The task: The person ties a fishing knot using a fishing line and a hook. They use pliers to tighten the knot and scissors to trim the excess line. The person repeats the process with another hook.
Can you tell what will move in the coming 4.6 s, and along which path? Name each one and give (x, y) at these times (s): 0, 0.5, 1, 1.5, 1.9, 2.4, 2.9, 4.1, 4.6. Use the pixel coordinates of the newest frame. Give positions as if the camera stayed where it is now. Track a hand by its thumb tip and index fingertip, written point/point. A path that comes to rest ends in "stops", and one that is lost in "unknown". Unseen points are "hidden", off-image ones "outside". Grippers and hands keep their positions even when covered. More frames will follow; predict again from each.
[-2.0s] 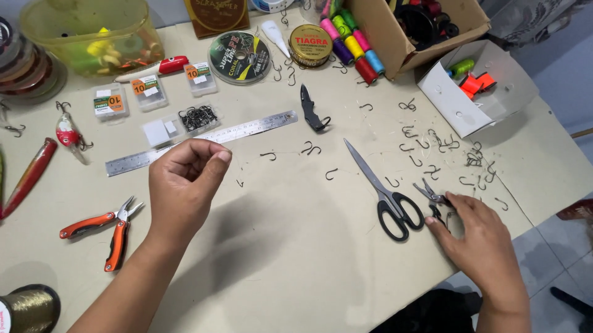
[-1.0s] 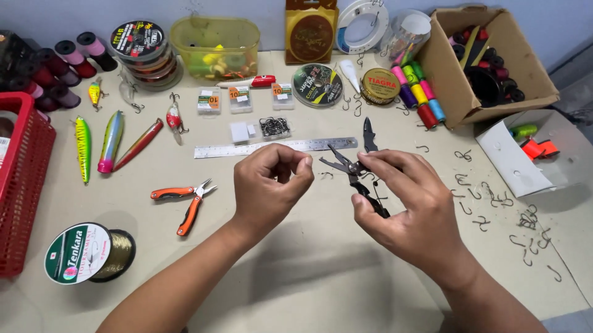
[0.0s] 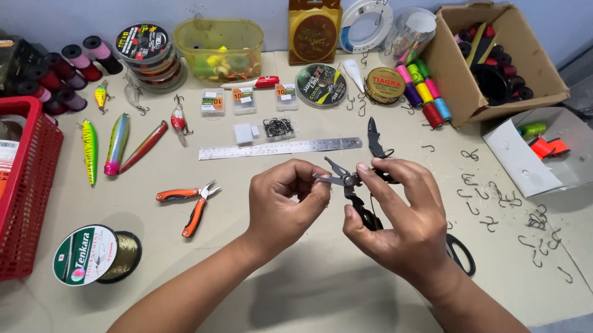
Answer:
black fishing pliers: (351, 183) (352, 185) (353, 186) (351, 186) (351, 188) (352, 190) (357, 191) (487, 250) (487, 250)
thin fishing line with hooks tied on: (326, 190) (328, 191) (329, 194) (329, 194) (330, 197) (330, 197) (333, 199) (326, 186) (343, 211)
left hand: (324, 182)/(324, 184) (325, 184)/(328, 182) (327, 186)/(332, 187) (328, 185)/(330, 188) (329, 187)/(331, 187) (328, 188)/(330, 188) (332, 188)/(335, 190) (316, 170)/(316, 174) (335, 201)/(340, 198)
right hand: (354, 198)/(361, 169) (353, 202)/(359, 171) (355, 204)/(358, 175) (356, 201)/(359, 175) (356, 202)/(359, 177) (359, 202)/(361, 176) (359, 205)/(365, 177) (505, 235)/(510, 229) (368, 201)/(354, 208)

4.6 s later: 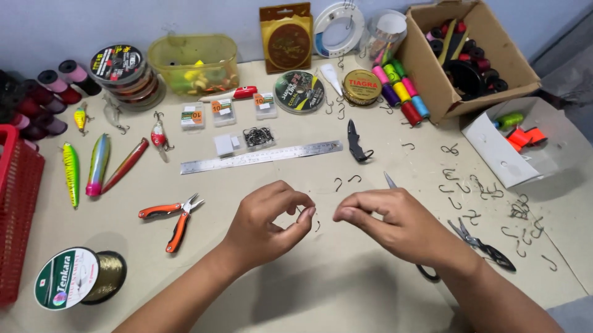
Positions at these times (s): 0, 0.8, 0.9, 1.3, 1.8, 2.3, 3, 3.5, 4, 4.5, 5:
thin fishing line with hooks tied on: (317, 217) (318, 239) (312, 237) (306, 234) (309, 228) (309, 229) (256, 170) (233, 166) (238, 170) stops
small dark fishing hook: hidden hidden hidden hidden hidden (251, 122) (221, 93) (203, 90) (211, 94) (212, 94) (226, 103)
left hand: (309, 207)/(313, 204) (311, 234)/(309, 234) (304, 234)/(302, 233) (241, 138)/(254, 140) (253, 138)/(255, 144) (250, 120)/(255, 117) (213, 108)/(214, 97) (197, 102)/(199, 90) (206, 104)/(207, 98) (207, 105)/(208, 99) (217, 112)/(213, 101)
right hand: (339, 205)/(328, 214) (340, 240)/(330, 245) (332, 245)/(324, 244) (330, 250)/(337, 190) (332, 241)/(334, 197) (334, 232)/(329, 230) (256, 109)/(256, 81) (235, 89)/(239, 97) (254, 108)/(258, 118) (255, 114)/(259, 122) (239, 105)/(241, 103)

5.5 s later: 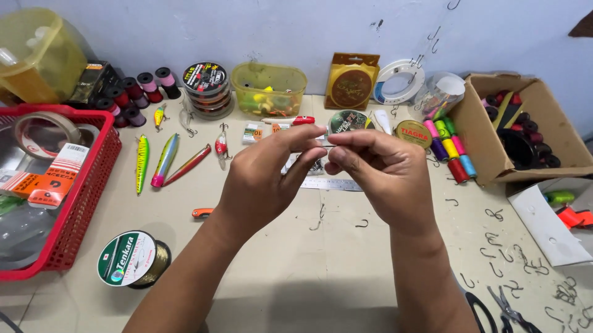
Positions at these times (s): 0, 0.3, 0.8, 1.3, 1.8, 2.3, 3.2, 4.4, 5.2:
thin fishing line with hooks tied on: (323, 190) (324, 192) (325, 196) (320, 201) (318, 203) (324, 197) (322, 205) (324, 208) (317, 207)
small dark fishing hook: (328, 146) (331, 147) (329, 151) (338, 156) (328, 152) (331, 152) (342, 167) (341, 164) (331, 152)
left hand: (320, 153)/(319, 132) (321, 149)/(325, 145) (331, 156)/(335, 148) (333, 159)/(333, 161) (321, 153)/(322, 156) (324, 152)/(324, 153) (339, 166)/(336, 169) (336, 163)/(336, 165) (324, 152)/(324, 154)
right hand: (335, 154)/(332, 140) (337, 150)/(338, 139) (333, 153)/(330, 143) (353, 150)/(348, 142) (351, 162)/(344, 160) (349, 148)/(352, 152) (349, 151)/(346, 150) (348, 155)/(346, 151) (340, 152)/(336, 143)

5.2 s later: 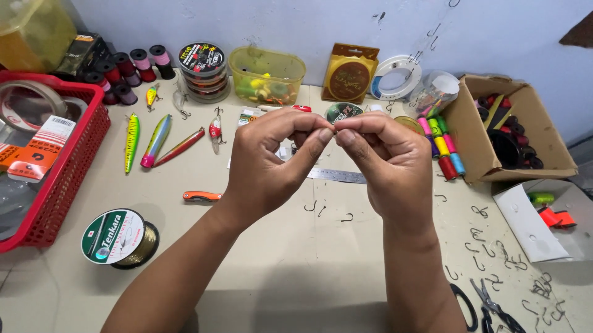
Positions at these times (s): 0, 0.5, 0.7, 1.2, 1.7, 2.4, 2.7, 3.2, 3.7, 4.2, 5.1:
thin fishing line with hooks tied on: (317, 188) (319, 180) (319, 184) (321, 181) (320, 178) (326, 190) (329, 191) (332, 196) (337, 199) (326, 199) (327, 206)
small dark fishing hook: (335, 132) (327, 123) (328, 126) (334, 131) (334, 128) (347, 140) (351, 147) (351, 153) (349, 157) (343, 159) (341, 169)
left hand: (328, 132)/(327, 135) (317, 122)/(323, 124) (321, 123)/(324, 122) (326, 129)/(331, 124) (326, 127)/(332, 123) (338, 139)/(341, 136) (343, 146)/(345, 147) (347, 150)/(350, 153) (339, 153)/(338, 162) (338, 158)/(352, 145) (339, 162)/(337, 169)
right hand: (342, 135)/(339, 126) (330, 144)/(333, 141) (326, 141)/(328, 136) (334, 144)/(334, 148) (348, 144)/(354, 142) (353, 149)/(359, 148) (355, 150)/(362, 151) (359, 154)/(362, 155) (357, 157)/(361, 159) (353, 158)/(360, 160) (343, 168)/(349, 170)

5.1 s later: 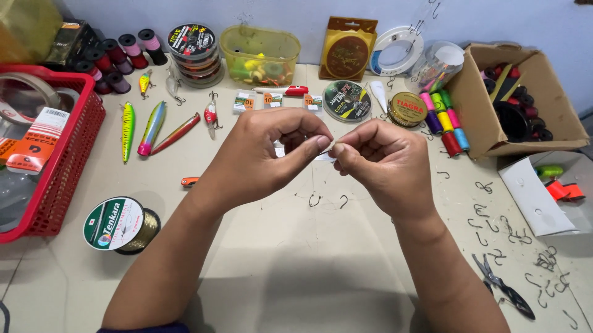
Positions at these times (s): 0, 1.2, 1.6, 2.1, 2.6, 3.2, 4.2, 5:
thin fishing line with hooks tied on: (317, 187) (316, 189) (318, 185) (316, 182) (315, 183) (315, 181) (317, 178) (318, 174)
left hand: (327, 140)/(325, 148) (338, 152)/(338, 143) (333, 143)/(329, 145) (328, 140)/(325, 142) (326, 139)/(323, 144) (327, 138)/(321, 144) (326, 138)/(324, 141) (327, 135)/(325, 140)
right hand: (334, 147)/(341, 149) (343, 148)/(345, 148) (343, 145)/(341, 144) (350, 142)/(347, 146) (367, 136)/(362, 143) (374, 136)/(370, 141) (331, 148)/(331, 147) (339, 143)/(341, 144)

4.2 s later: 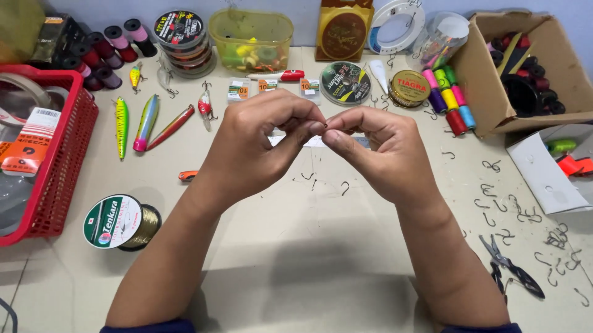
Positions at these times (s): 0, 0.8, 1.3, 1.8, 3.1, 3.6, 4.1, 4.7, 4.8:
thin fishing line with hooks tied on: (313, 166) (314, 163) (317, 164) (315, 169) (327, 167) (326, 170) (327, 173) (318, 166) (314, 163)
left hand: (320, 124)/(318, 127) (321, 121)/(318, 125) (323, 121)/(321, 122) (326, 124)/(327, 124) (324, 124)/(319, 121) (325, 128)/(326, 115) (326, 129)/(335, 115) (316, 120)/(314, 123) (315, 120)/(313, 123)
right hand: (327, 134)/(327, 133) (335, 128)/(337, 129) (336, 124)/(338, 126) (338, 127)/(338, 126) (332, 122)/(338, 123) (332, 131)/(335, 126) (336, 134)/(337, 128) (344, 127)/(342, 118) (351, 123)/(347, 110)

